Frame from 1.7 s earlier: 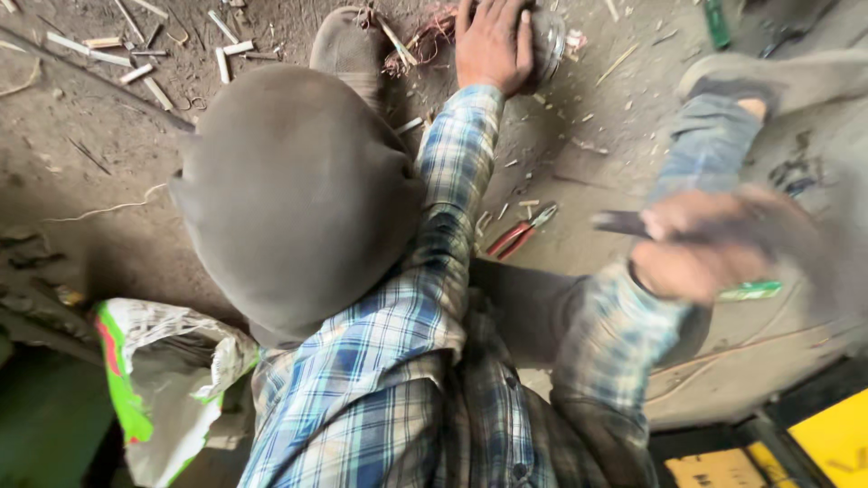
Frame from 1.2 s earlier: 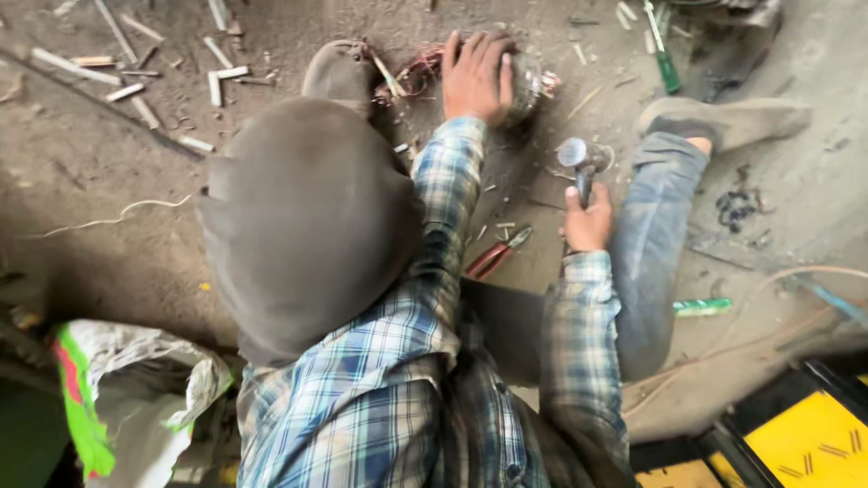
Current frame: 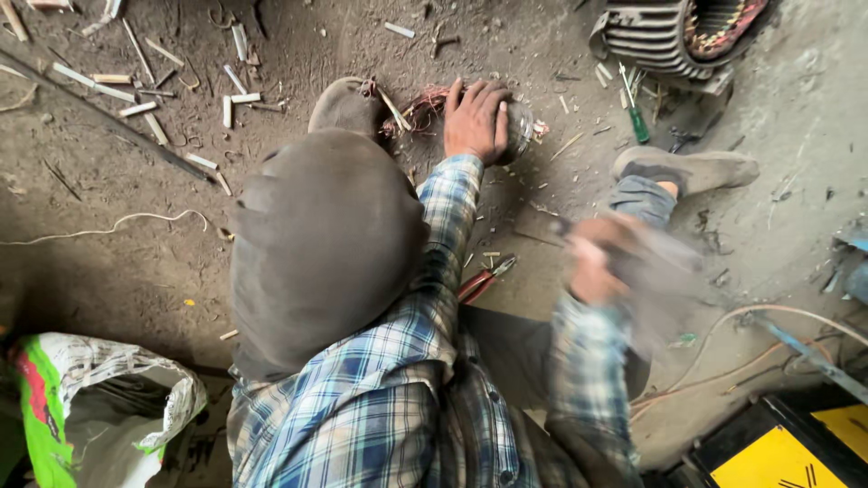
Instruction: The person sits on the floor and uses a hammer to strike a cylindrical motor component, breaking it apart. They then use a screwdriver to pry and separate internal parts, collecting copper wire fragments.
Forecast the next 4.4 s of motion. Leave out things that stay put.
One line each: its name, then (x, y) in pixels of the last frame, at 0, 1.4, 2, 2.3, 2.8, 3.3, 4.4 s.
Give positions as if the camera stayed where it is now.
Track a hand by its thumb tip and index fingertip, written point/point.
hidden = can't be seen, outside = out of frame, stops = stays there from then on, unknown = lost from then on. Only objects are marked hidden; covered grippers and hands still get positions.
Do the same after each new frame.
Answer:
metal hammer with dark handle: (637, 264) (732, 316) (639, 240) (650, 309) (638, 248) (553, 223) (754, 315)
small cylindrical stator with copper wires: (498, 125) (507, 137) (508, 132) (504, 143) (508, 146) (515, 162) (516, 153)
left hand: (503, 107)/(507, 92) (514, 124)/(518, 110) (514, 118)/(516, 103) (511, 128)/(516, 114) (511, 132)/(516, 107) (516, 144)/(519, 118) (513, 166)/(523, 137)
right hand: (590, 218)/(626, 203) (635, 275)/(663, 260) (594, 239)/(618, 234) (594, 239)/(617, 221) (587, 246)/(620, 231) (539, 223)/(562, 207) (701, 268)/(732, 269)

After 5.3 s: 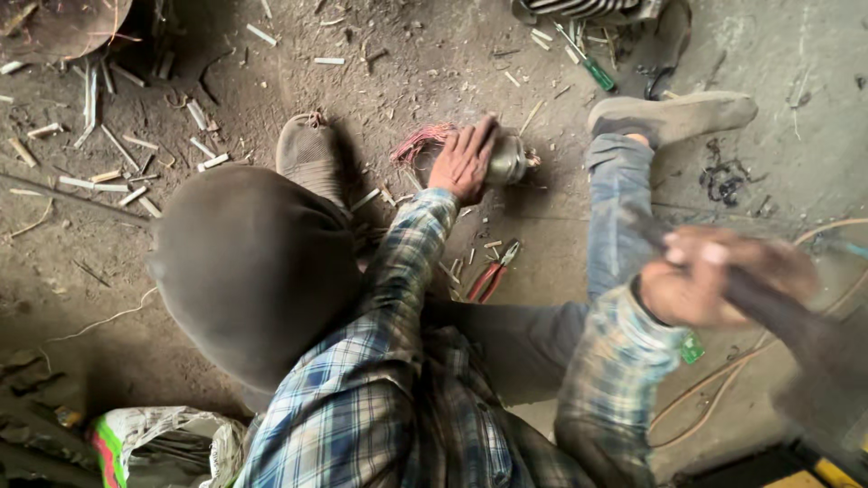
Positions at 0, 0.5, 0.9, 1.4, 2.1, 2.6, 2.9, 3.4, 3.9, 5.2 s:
metal hammer with dark handle: (773, 312) (616, 194) (586, 180) (595, 205) (597, 182) (543, 159) (649, 194) (532, 159) (769, 330) (640, 180)
small cylindrical stator with copper wires: (486, 157) (482, 160) (490, 149) (454, 129) (449, 142) stops
left hand: (478, 171)/(489, 128) (474, 177)/(485, 133) (478, 163)/(488, 112) (444, 148)/(437, 87) (442, 148)/(440, 101) (443, 146)/(443, 96) (445, 151)/(444, 96) (442, 151)/(444, 104) (447, 139)/(450, 103) (450, 170)/(447, 118)
right hand: (706, 245)/(715, 245) (583, 211)/(597, 199) (553, 193)/(569, 168) (564, 199)/(582, 181) (571, 180)/(592, 160) (524, 171)/(532, 164) (604, 181)/(635, 159) (520, 176)/(531, 159) (692, 219)/(702, 202) (600, 189)/(624, 171)

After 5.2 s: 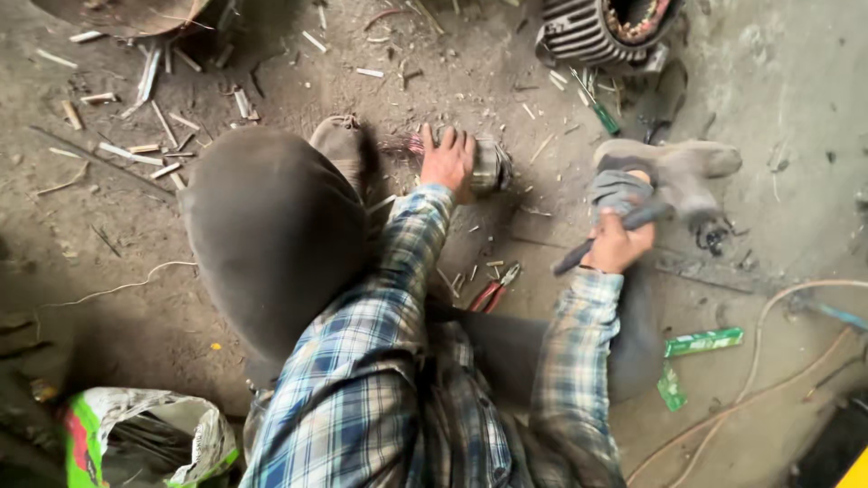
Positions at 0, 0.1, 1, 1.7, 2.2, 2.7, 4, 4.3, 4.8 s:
metal hammer with dark handle: (644, 217) (688, 256) (762, 300) (607, 219) (636, 292) (624, 232) (564, 193) (712, 336) (600, 210)
small cylindrical stator with copper wires: (472, 164) (475, 178) (484, 178) (493, 195) (491, 191) (494, 183) (469, 178) (479, 188) (484, 187)
left hand: (466, 193)/(468, 145) (467, 183)/(469, 146) (475, 180)/(483, 155) (487, 195)/(499, 170) (486, 175)/(486, 154) (479, 191)/(480, 151) (466, 190)/(465, 159) (473, 183)/(475, 158) (483, 185)/(487, 157)
right hand: (606, 222)/(629, 207) (645, 229)/(659, 227) (715, 246)/(739, 246) (571, 218)/(579, 223) (597, 214)/(602, 206) (587, 223)/(602, 206) (549, 207)/(561, 210) (655, 269)/(680, 266) (575, 209)/(592, 200)

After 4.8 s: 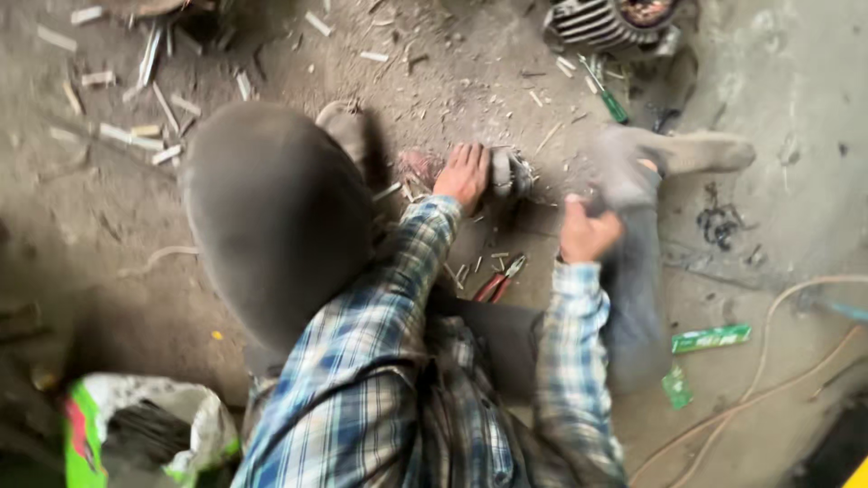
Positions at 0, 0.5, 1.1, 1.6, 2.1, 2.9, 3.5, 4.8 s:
metal hammer with dark handle: (604, 194) (620, 264) (745, 337) (589, 218) (616, 205) (590, 201) (624, 296) (564, 178)
small cylindrical stator with copper wires: (484, 172) (501, 179) (512, 191) (517, 181) (505, 179) (458, 146) (461, 152) (451, 160)
left hand: (483, 170)/(487, 141) (492, 173)/(496, 144) (509, 185)/(513, 154) (503, 214)/(509, 156) (476, 195)/(475, 175) (439, 160)/(456, 90) (453, 135)/(457, 116) (443, 171)/(459, 131)
right hand: (577, 193)/(595, 183) (592, 205)/(611, 190) (689, 266)/(721, 267) (563, 235)/(572, 226) (565, 209)/(578, 194) (546, 208)/(559, 193) (576, 234)/(607, 222) (541, 196)/(559, 183)

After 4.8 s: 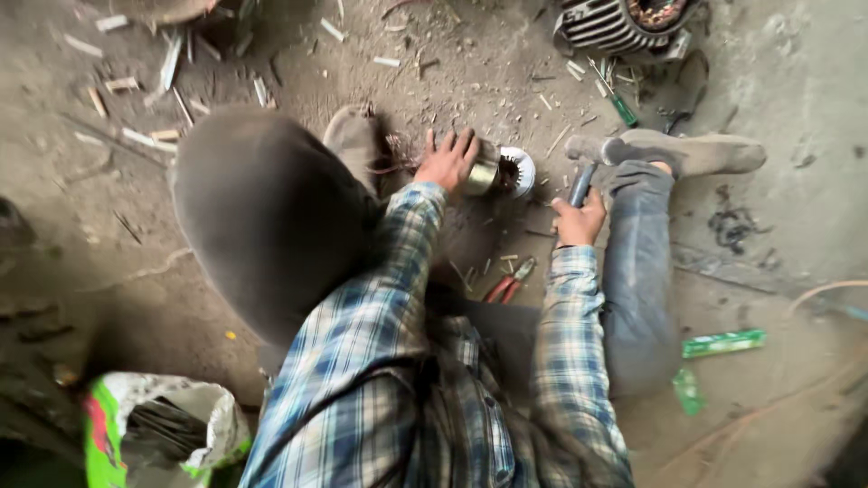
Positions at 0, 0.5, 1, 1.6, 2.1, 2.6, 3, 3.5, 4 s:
small cylindrical stator with copper wires: (468, 165) (492, 128) (498, 117) (490, 110) (496, 105) (492, 94) (493, 113) (495, 117) (488, 123)
slotted metal lamination ring: (517, 172) (517, 172) (528, 150) (505, 162) (510, 159) (514, 157) (511, 167) (504, 167) (512, 186)
left hand: (460, 176)/(476, 136) (503, 144)/(503, 87) (516, 111)/(508, 84) (515, 94)/(503, 89) (521, 90)/(512, 82) (515, 78)/(507, 73) (514, 101)/(506, 91) (514, 107)/(507, 96) (507, 108)/(502, 97)
right hand: (558, 202)/(576, 189) (564, 184)/(582, 172) (520, 141)/(561, 142) (517, 168)/(552, 158) (519, 173)/(556, 162) (520, 174)/(556, 157) (514, 190)/(549, 166) (533, 178)/(536, 172) (523, 189)/(549, 176)

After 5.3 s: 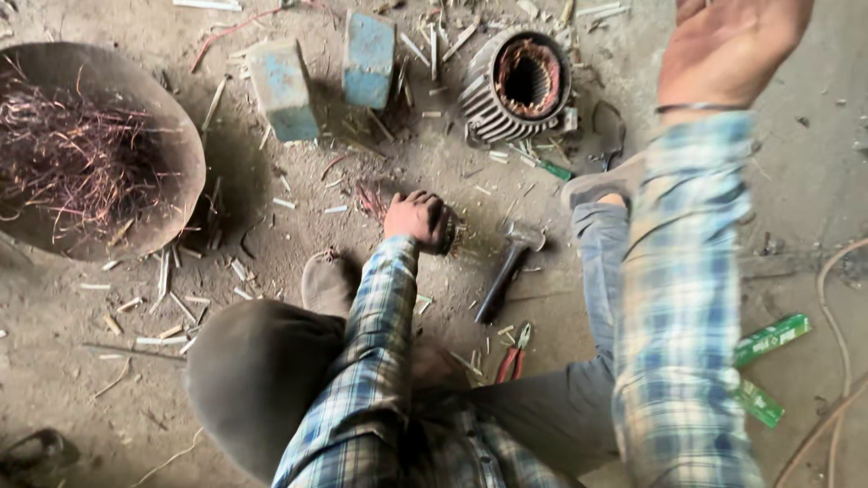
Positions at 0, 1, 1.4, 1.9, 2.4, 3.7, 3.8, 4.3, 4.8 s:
small cylindrical stator with copper wires: (430, 225) (439, 228) (438, 230) (439, 232) (439, 233) (440, 257) stops
left hand: (445, 214)/(437, 206) (448, 221)/(440, 204) (445, 229)/(441, 205) (443, 228)/(443, 209) (444, 232)/(442, 205) (442, 256)/(441, 231) (443, 256)/(443, 233) (445, 258)/(444, 237) (442, 256)/(447, 240)
right hand: outside (457, 251)/(475, 231) (462, 246)/(468, 246) (464, 252)/(468, 250) (465, 252)/(468, 252) (460, 267)/(464, 267) (459, 268)/(463, 268) (473, 257)/(468, 242) (471, 269)/(468, 264)

